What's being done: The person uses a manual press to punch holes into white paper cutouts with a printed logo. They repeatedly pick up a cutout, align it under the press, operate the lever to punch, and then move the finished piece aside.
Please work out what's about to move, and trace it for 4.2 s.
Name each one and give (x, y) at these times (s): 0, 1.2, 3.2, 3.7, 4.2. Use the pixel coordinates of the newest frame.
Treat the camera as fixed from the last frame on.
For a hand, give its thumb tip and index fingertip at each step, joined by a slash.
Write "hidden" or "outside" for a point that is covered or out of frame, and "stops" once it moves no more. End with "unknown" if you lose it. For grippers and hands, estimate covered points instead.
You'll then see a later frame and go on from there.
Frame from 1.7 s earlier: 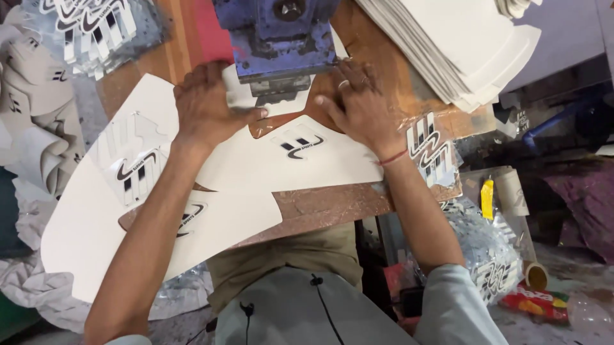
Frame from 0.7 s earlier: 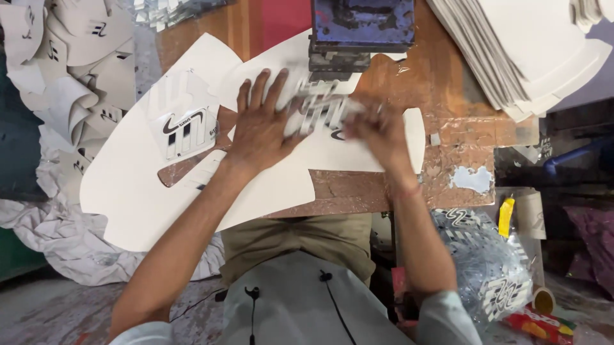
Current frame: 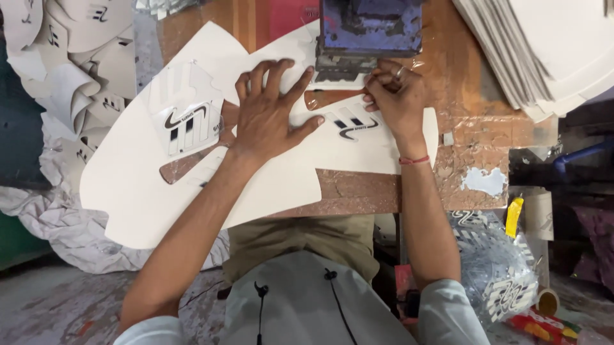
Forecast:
white shoe-upper cutout with logo: (158, 168) (162, 188) hidden hidden hidden
clear logo transfer film: (187, 115) (155, 131) hidden hidden hidden
clear logo transfer film: (345, 77) (333, 82) stops
left hand: (322, 119)/(309, 70) (134, 125)/(104, 109) unknown
right hand: (370, 78)/(374, 63) (375, 150)/(376, 137) (360, 174)/(365, 169) (356, 169)/(359, 164) (362, 169)/(364, 162)

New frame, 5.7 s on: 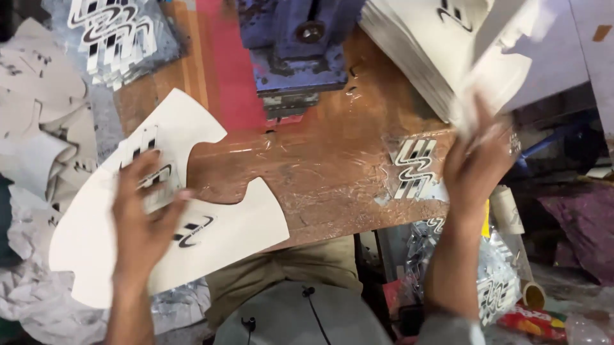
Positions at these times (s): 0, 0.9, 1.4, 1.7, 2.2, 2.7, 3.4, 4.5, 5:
white shoe-upper cutout with logo: (158, 220) (134, 218) (134, 218) (134, 218) (134, 218) (134, 218) (134, 218) (180, 250) (165, 249)
white shoe-upper cutout with logo: (499, 53) (287, 155) (285, 153) (278, 161) (279, 160) (271, 163) (277, 161) (245, 167) (245, 167)
clear logo transfer film: (152, 171) (157, 163) (157, 163) (157, 163) (157, 163) (157, 163) (157, 163) (165, 201) (156, 306)
clear logo transfer film: (415, 168) (415, 168) (422, 154) (466, 168) (305, 119) (296, 120) (301, 117) (274, 130) (274, 130)
left hand: (185, 189)/(148, 149) (278, 125)/(246, 71) (278, 142)/(264, 109) (282, 161)/(275, 126) (287, 162)/(272, 125) (289, 155)/(266, 113) (291, 155)/(268, 112) (146, 199)/(109, 193) (174, 325)/(183, 320)
right hand: (468, 119)/(470, 99) (335, 115)/(354, 86) (420, 173)/(457, 159) (471, 192)/(470, 184) (333, 115)/(327, 107) (323, 113)/(325, 106) (326, 111)/(329, 101) (257, 191)/(252, 176) (191, 177)/(179, 159)

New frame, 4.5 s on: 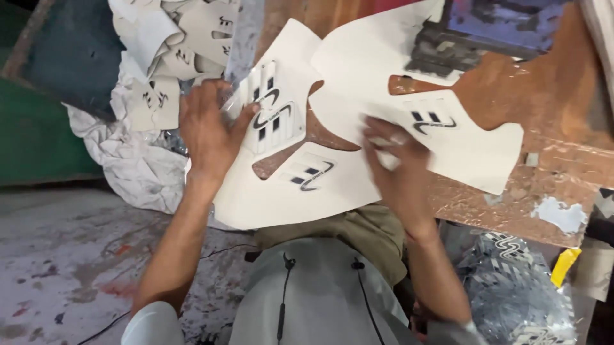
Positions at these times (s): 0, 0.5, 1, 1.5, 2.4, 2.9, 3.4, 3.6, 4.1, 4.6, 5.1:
white shoe-upper cutout with logo: (269, 163) (258, 157) (269, 147) (107, 95) hidden hidden hidden hidden hidden hidden hidden
white shoe-upper cutout with logo: (393, 105) (393, 105) (393, 105) (393, 105) (363, 120) (257, 120) (232, 107) stops
white shoe-upper cutout with logo: hidden hidden hidden hidden outside outside outside outside (398, 150) (402, 110) (410, 107)
clear logo transfer film: (269, 110) (228, 204) (399, 171) (515, 149) (561, 180) outside stops
clear logo transfer film: (432, 75) (432, 75) (432, 75) (432, 75) (392, 39) (261, 60) stops
left hand: (255, 102)/(225, 82) (241, 227)/(247, 226) (348, 174)/(350, 126) (76, 115)/(82, 109) (362, 27)/(358, 4) (255, 74)/(224, 39) (376, 112)/(376, 62) (380, 111)/(376, 47) (389, 127)/(383, 68) (410, 79)/outside (415, 82)/(417, 17)
right hand: (369, 135)/(372, 117) (303, 96)/(300, 72) (420, 201)/(418, 187) (545, 156)/(564, 151) (545, 176)/(551, 184) outside outside outside (412, 221)/(412, 203) (475, 93)/(516, 70) (508, 106)/(549, 81)

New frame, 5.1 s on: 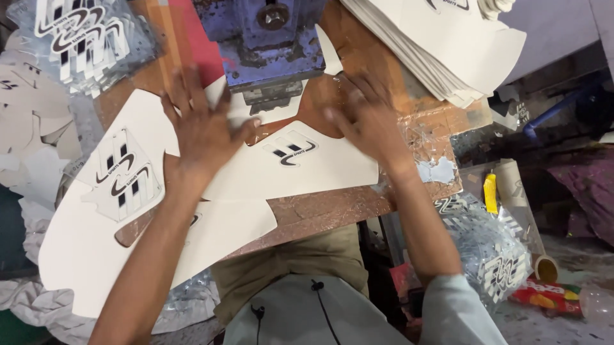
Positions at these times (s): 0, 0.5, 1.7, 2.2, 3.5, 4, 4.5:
white shoe-upper cutout with logo: (115, 225) (115, 225) (115, 225) (115, 225) (115, 225) (115, 225) (148, 269)
white shoe-upper cutout with logo: (264, 153) (258, 160) (234, 159) (242, 164) (238, 165) (240, 165) (229, 176)
clear logo transfer film: (388, 154) (388, 154) (237, 165) (286, 105) (276, 110) (278, 111) (271, 119)
clear logo transfer film: (123, 175) (123, 175) (123, 175) (123, 175) (123, 175) (123, 175) (123, 210)
left hand: (258, 132)/(226, 87) (267, 170)/(251, 129) (261, 164)/(235, 128) (254, 157)/(247, 127) (253, 146)/(239, 116) (253, 148)/(238, 116) (118, 208)/(82, 197)
right hand: (330, 117)/(346, 86) (402, 200)/(412, 172) (282, 152)/(268, 138) (314, 93)/(308, 84) (301, 99)/(299, 87) (302, 101)/(300, 90) (313, 173)/(309, 160)

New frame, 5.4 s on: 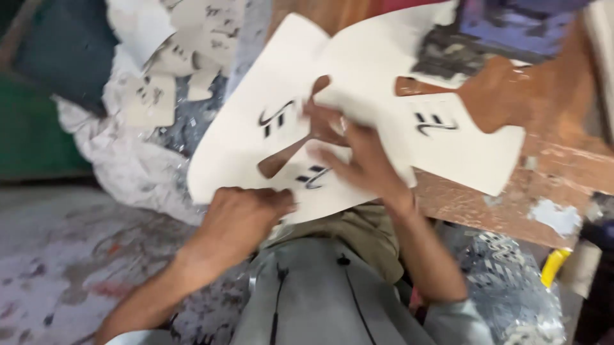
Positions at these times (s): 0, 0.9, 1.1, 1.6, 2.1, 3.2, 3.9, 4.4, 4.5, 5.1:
white shoe-upper cutout with logo: (269, 153) (73, 52) outside hidden hidden hidden hidden hidden hidden hidden
white shoe-upper cutout with logo: (403, 105) (403, 105) (403, 105) (414, 105) (294, 115) (243, 112) stops
white shoe-upper cutout with logo: hidden hidden hidden outside outside (413, 124) (416, 106) (411, 100) stops
clear logo transfer film: (278, 225) (519, 161) (513, 167) (580, 199) (580, 199) (580, 199) (580, 199) outside (560, 207) (451, 65)
left hand: (283, 214)/(283, 211) (95, 90)/(104, 95) (242, 59)/(232, 28) (419, 17)/outside (272, 61)/(240, 23) (405, 109)/(412, 35) (405, 78)/(406, 27) (400, 110)/(413, 69) (401, 110)/(413, 66) (407, 105)/(418, 63)
right hand: (314, 143)/(311, 105) (544, 165)/(560, 156) (494, 170)/(513, 160) (608, 146)/outside outside (467, 113)/(513, 73) (505, 93)/(524, 76) (604, 245)/outside (563, 213)/(589, 184) (486, 66)/(484, 58)

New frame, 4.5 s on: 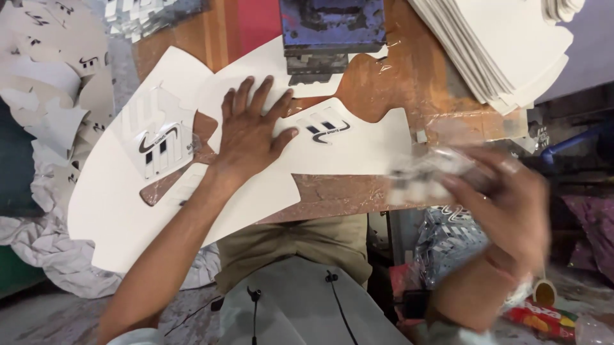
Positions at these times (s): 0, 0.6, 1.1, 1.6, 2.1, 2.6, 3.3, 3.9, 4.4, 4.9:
white shoe-upper cutout with logo: (139, 192) (139, 192) (139, 192) (139, 192) (139, 192) (141, 209) (185, 207) (162, 214) outside hidden
white shoe-upper cutout with logo: (288, 129) (288, 128) (289, 124) (289, 123) (293, 126) (282, 129) (235, 144) (235, 144) (257, 141) (257, 133)
clear logo transfer film: (160, 134) (160, 134) (160, 134) (160, 134) (160, 134) (126, 162) (262, 189) (262, 270) hidden hidden
clear logo transfer film: (432, 177) (322, 83) (320, 86) (317, 86) (319, 87) (309, 94) stops
left hand: (295, 133)/(289, 94) (296, 128)/(290, 91) (301, 124)/(285, 81) (302, 122)/(287, 80) (301, 123)/(286, 80) (125, 149)/(101, 147) (178, 133)/(204, 120) (129, 207)/(79, 173) (103, 68)/(56, 38) unknown
right hand: (444, 179)/(453, 149) (354, 74)/(350, 67) (349, 81)/(349, 68) (351, 83)/(349, 69) (351, 84)/(348, 71) (364, 157)/(363, 143) (256, 191)/(260, 188) (278, 279)/(268, 265) (355, 182)/(358, 173) (352, 172)/(357, 170)

